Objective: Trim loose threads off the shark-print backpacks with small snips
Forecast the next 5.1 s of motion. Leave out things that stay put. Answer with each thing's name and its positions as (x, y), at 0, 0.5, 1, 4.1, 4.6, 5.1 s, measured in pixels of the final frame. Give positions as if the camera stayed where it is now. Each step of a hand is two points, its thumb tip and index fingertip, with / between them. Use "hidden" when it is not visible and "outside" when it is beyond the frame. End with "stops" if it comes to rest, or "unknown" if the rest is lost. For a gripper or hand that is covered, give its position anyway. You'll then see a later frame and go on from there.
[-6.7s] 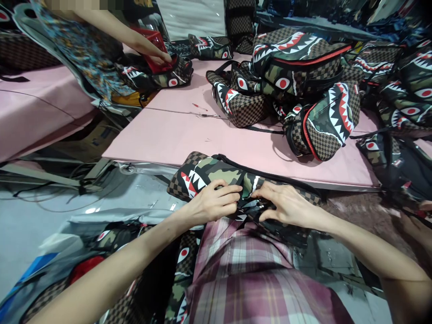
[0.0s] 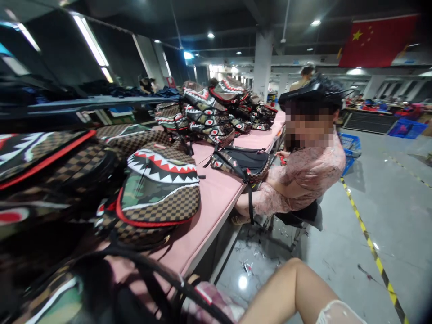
small black thread snips: hidden outside outside (84, 288) (105, 262) (87, 194)

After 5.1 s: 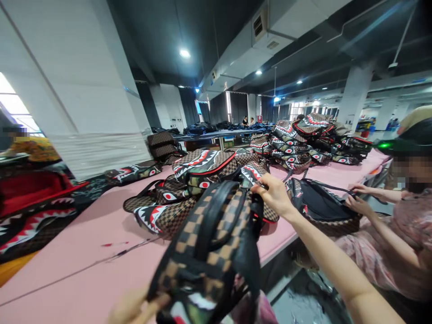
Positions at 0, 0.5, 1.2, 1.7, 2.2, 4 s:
shark-print checkered camo backpack: (213, 252) (195, 238) (201, 238) (218, 220) (206, 242) (201, 253)
small black thread snips: (260, 185) (239, 195) (219, 190) (236, 198) hidden hidden
right hand: (252, 186)/(258, 189) (236, 197)/(237, 201) (209, 194)/(204, 192) (225, 196)/(218, 199) (198, 191)/(202, 196) (194, 188)/(205, 191)

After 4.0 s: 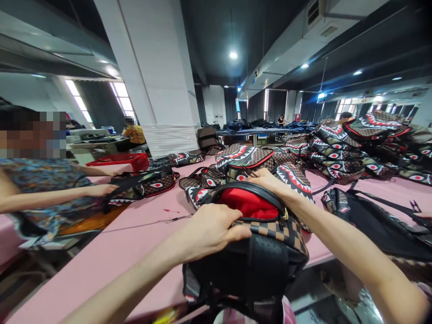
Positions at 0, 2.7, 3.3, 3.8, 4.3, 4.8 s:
shark-print checkered camo backpack: (246, 248) outside (238, 314) (241, 309) (240, 310) (241, 306)
small black thread snips: hidden hidden (265, 281) (260, 280) (255, 278) (284, 269)
right hand: (242, 182)/(251, 187) (265, 233)/(265, 239) (256, 281)/(259, 283) (268, 250)/(265, 255) (255, 282)/(252, 278) (277, 270)/(277, 280)

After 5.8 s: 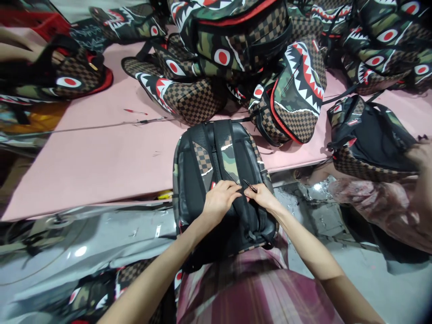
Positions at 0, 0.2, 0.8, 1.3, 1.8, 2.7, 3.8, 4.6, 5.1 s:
shark-print checkered camo backpack: (224, 191) (224, 190) (223, 191) (223, 193) (222, 193) (223, 191) (222, 189) (221, 175) (224, 157)
small black thread snips: (250, 187) (249, 187) (251, 192) (252, 191) (255, 190) (256, 188) (265, 186) (265, 133) (267, 136)
left hand: (237, 190)/(239, 189) (242, 194)/(242, 194) (237, 192)/(238, 197) (238, 197)/(236, 205) (245, 193)/(245, 192) (242, 197)/(240, 203) (234, 203)/(235, 209) (201, 100)/(202, 99) (244, 102)/(247, 107)
right hand: (243, 192)/(247, 200) (243, 192)/(246, 201) (254, 195)/(253, 191) (255, 192)/(254, 190) (259, 193)/(258, 190) (261, 190)/(260, 186) (258, 190)/(258, 183) (257, 132)/(259, 136) (257, 140)/(256, 141)

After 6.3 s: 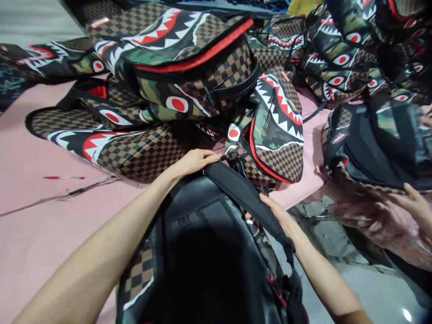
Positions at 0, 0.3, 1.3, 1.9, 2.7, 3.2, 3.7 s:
shark-print checkered camo backpack: (206, 261) (216, 269) (204, 278) (210, 305) outside (198, 292) (199, 304)
small black thread snips: hidden hidden hidden (284, 214) (317, 266) (328, 318) (299, 276)
left hand: (219, 158)/(217, 159) (186, 256)/(180, 227) (85, 234)/(125, 226) (66, 262)/(104, 244) outside outside unknown
right hand: (258, 195)/(246, 206) (259, 197)/(247, 208) (257, 203)/(249, 208) (270, 220)/(270, 211) (300, 265)/(293, 248) (313, 313)/(310, 308) (284, 282)/(295, 289)

